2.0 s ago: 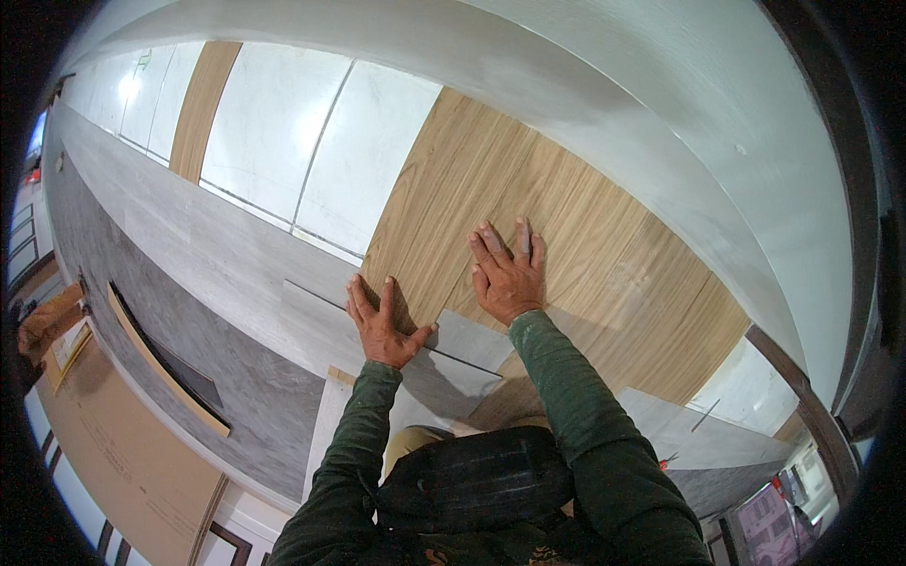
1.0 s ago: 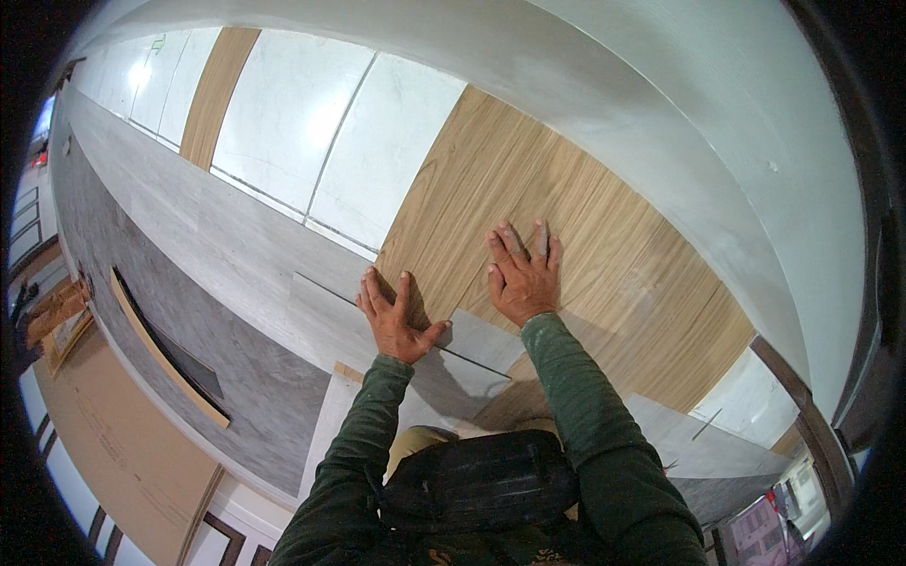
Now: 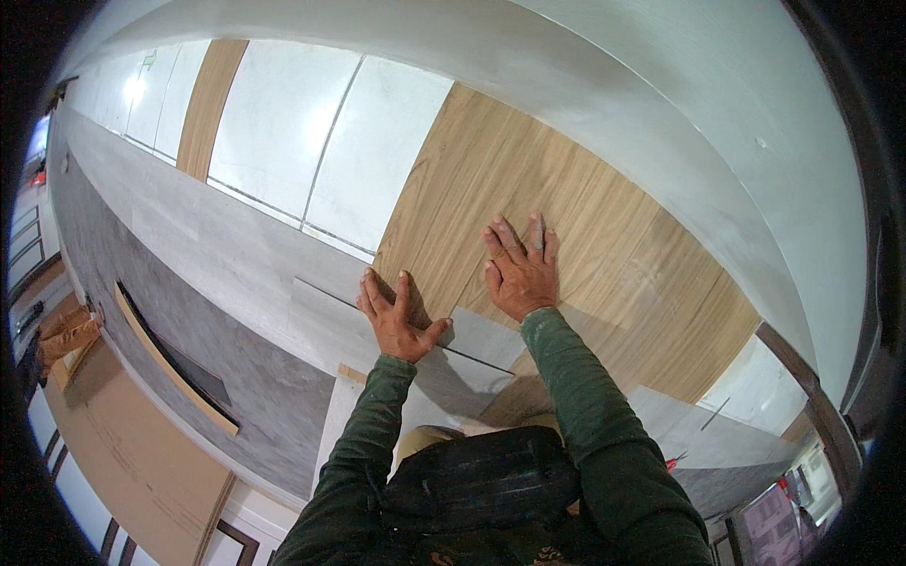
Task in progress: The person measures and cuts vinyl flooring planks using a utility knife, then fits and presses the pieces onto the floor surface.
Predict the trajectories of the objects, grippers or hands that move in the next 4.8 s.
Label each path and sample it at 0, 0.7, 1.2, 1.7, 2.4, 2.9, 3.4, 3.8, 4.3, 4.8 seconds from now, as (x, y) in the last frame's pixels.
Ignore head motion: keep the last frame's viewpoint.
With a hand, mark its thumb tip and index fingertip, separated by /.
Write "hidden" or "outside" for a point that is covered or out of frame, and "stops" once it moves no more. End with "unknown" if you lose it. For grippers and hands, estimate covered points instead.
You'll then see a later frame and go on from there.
light grey vinyl plank: (403, 354) (403, 354) (403, 354) (412, 343) (416, 321) (419, 301) (417, 298) (417, 302) (417, 308) (412, 313)
left hand: (449, 321)/(404, 272) (446, 321)/(404, 272) (456, 313)/(413, 262) (346, 299)/(297, 311) (311, 289)/(282, 288) (313, 265)/(283, 260) (312, 266)/(282, 260) (314, 268)/(284, 264) (308, 277)/(289, 272) (304, 284)/(293, 277)
right hand: (490, 266)/(490, 232) (492, 262)/(490, 229) (504, 248)/(502, 215) (517, 371)/(535, 349) (522, 348)/(536, 341) (539, 326)/(547, 322) (535, 328)/(543, 325) (534, 329)/(543, 328) (538, 330)/(546, 330) (544, 335)/(552, 335)

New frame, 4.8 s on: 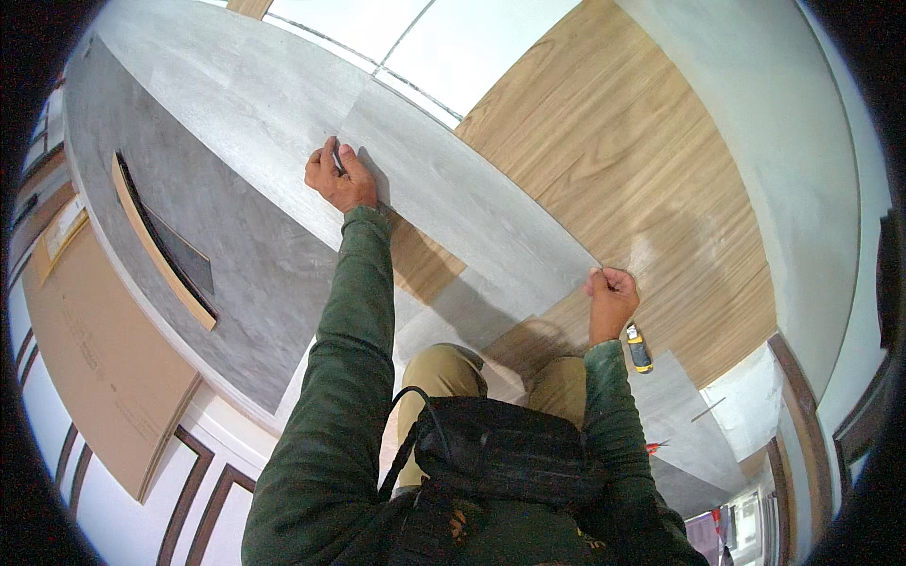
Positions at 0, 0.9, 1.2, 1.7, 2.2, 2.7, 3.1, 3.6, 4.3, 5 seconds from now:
left hand: (347, 146)/(334, 138) (347, 149)/(333, 146) (348, 149)/(331, 148) (346, 148)/(337, 142) (346, 150)/(335, 143) (345, 154)/(335, 143) (347, 152)/(334, 143) (362, 147)/(334, 134) (403, 144)/(409, 103) (398, 140)/(400, 102)

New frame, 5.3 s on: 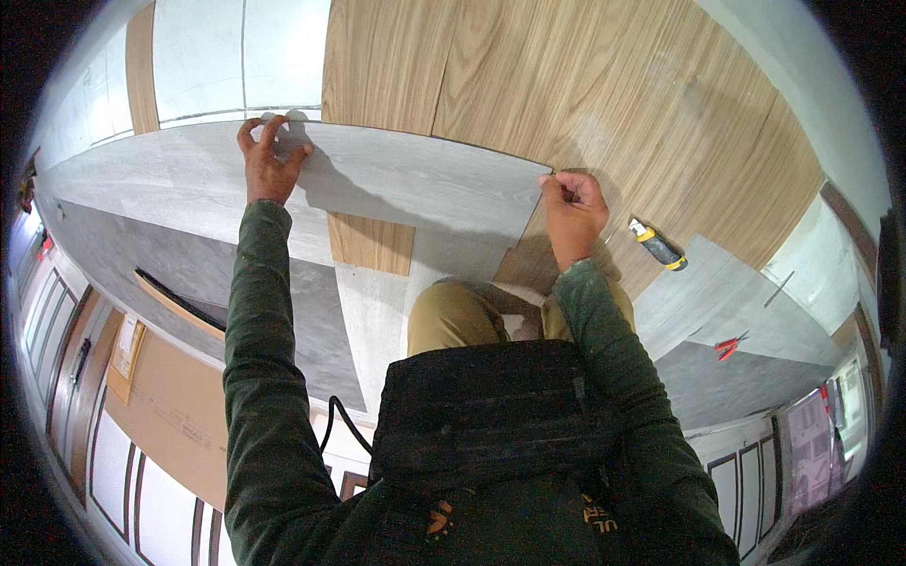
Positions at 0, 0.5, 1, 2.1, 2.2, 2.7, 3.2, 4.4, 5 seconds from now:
left hand: (306, 150)/(288, 119) (307, 150)/(289, 119) (304, 151)/(288, 121) (318, 148)/(311, 120) (318, 149)/(313, 120) (331, 151)/(312, 119) (333, 147)/(260, 118) (289, 143)/(259, 118) (421, 141)/(321, 130)

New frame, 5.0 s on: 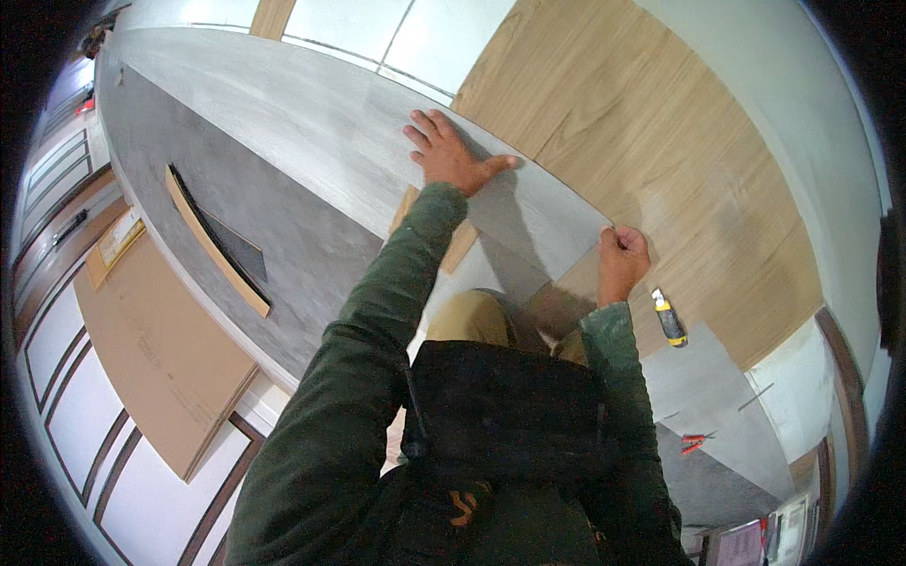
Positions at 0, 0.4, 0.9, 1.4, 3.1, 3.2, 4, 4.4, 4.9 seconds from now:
light grey vinyl plank: (481, 188) (489, 185) (472, 172) stops
yellow and black utility knife: (670, 320) (670, 320) (669, 308) (508, 133) (467, 125) (466, 124) (477, 129) (508, 145) (537, 167)
left hand: (510, 163)/(430, 116) (528, 172)/(440, 118) (537, 168)/(444, 112) (535, 165)/(447, 128) (527, 168)/(457, 134) (527, 167)/(456, 134) (518, 158)/(452, 130) (523, 162)/(449, 128) (537, 178)/(447, 127)
right hand: (606, 228)/(613, 231) (609, 234)/(620, 233) (664, 319)/(683, 306) (517, 150)/(532, 140) (474, 139)/(502, 144) (472, 138)/(500, 144) (486, 144)/(512, 151) (509, 160)/(534, 165) (537, 182)/(562, 185)

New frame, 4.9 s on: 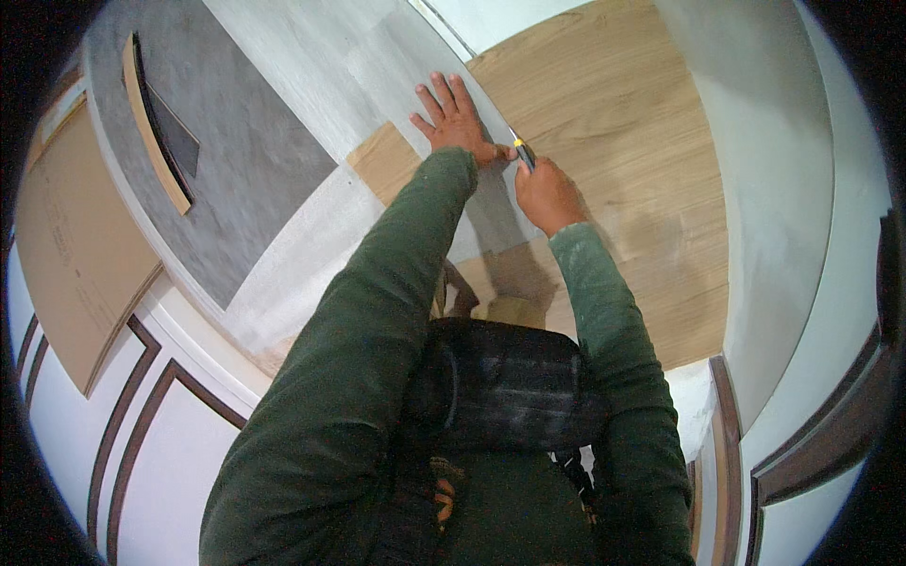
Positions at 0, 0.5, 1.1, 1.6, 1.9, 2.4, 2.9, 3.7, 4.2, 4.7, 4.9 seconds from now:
light grey vinyl plank: (450, 125) (450, 125) (450, 125) (450, 125) (450, 125) (455, 131) (443, 143) (439, 154) (441, 149) (441, 137) (439, 129)
yellow and black utility knife: (525, 154) (533, 165) (546, 179) (604, 238) (613, 270) (612, 283) stops
right hand: (515, 164)/(534, 173) (520, 177)/(538, 182) (534, 191)/(550, 196) (587, 237)/(602, 234) (601, 267)/(624, 261) (531, 229)/(561, 205) (502, 227)/(510, 224) (601, 117)/(634, 103) (595, 125)/(625, 107) stops

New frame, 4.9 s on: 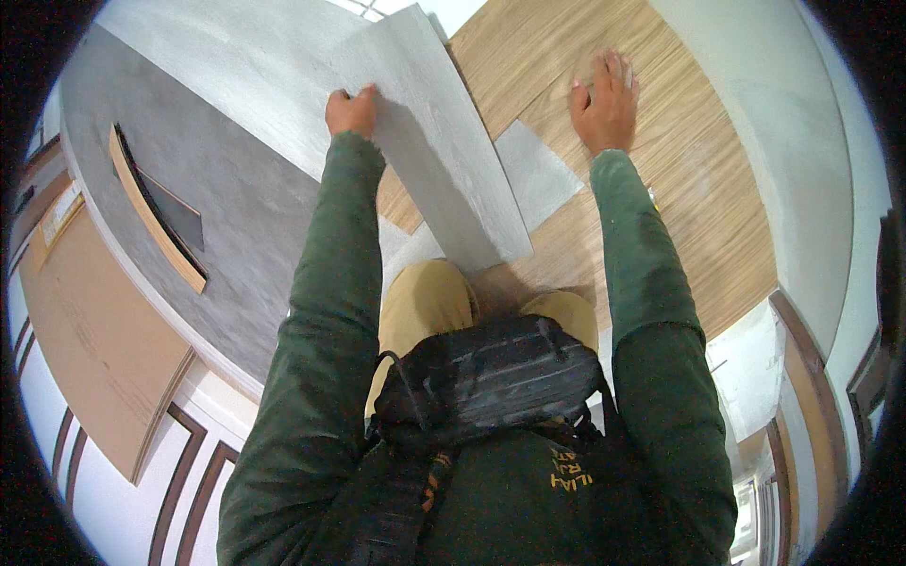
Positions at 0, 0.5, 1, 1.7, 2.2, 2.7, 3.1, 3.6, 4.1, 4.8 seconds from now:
light grey vinyl plank: (437, 141) (514, 127) (695, 296) (668, 338) hidden hidden hidden hidden hidden hidden
oak-brown vinyl plank: (486, 81) (478, 89) (472, 96) (476, 116) (470, 435) (467, 511) (476, 534) (507, 547) (656, 476) (574, 403)
oak-brown vinyl offcut: hidden hidden hidden hidden hidden hidden hidden hidden (305, 380) (331, 240)
left hand: (379, 86)/(353, 94) (427, 73)/(441, 79) (467, 149)/(411, 98) (387, 119)/(386, 114) (360, 393)/(365, 358) (387, 548)/(402, 516) outside outside (391, 415)/(378, 373) (321, 186)/(326, 176)
right hand: (578, 82)/(599, 56) (596, 187)/(597, 177) (709, 337)/(705, 338) (678, 318)/(690, 311) (571, 445)/(614, 410) (589, 561)/(601, 531) outside/(614, 543) outside/(595, 536) (662, 486)/(688, 475) (568, 372)/(597, 383)

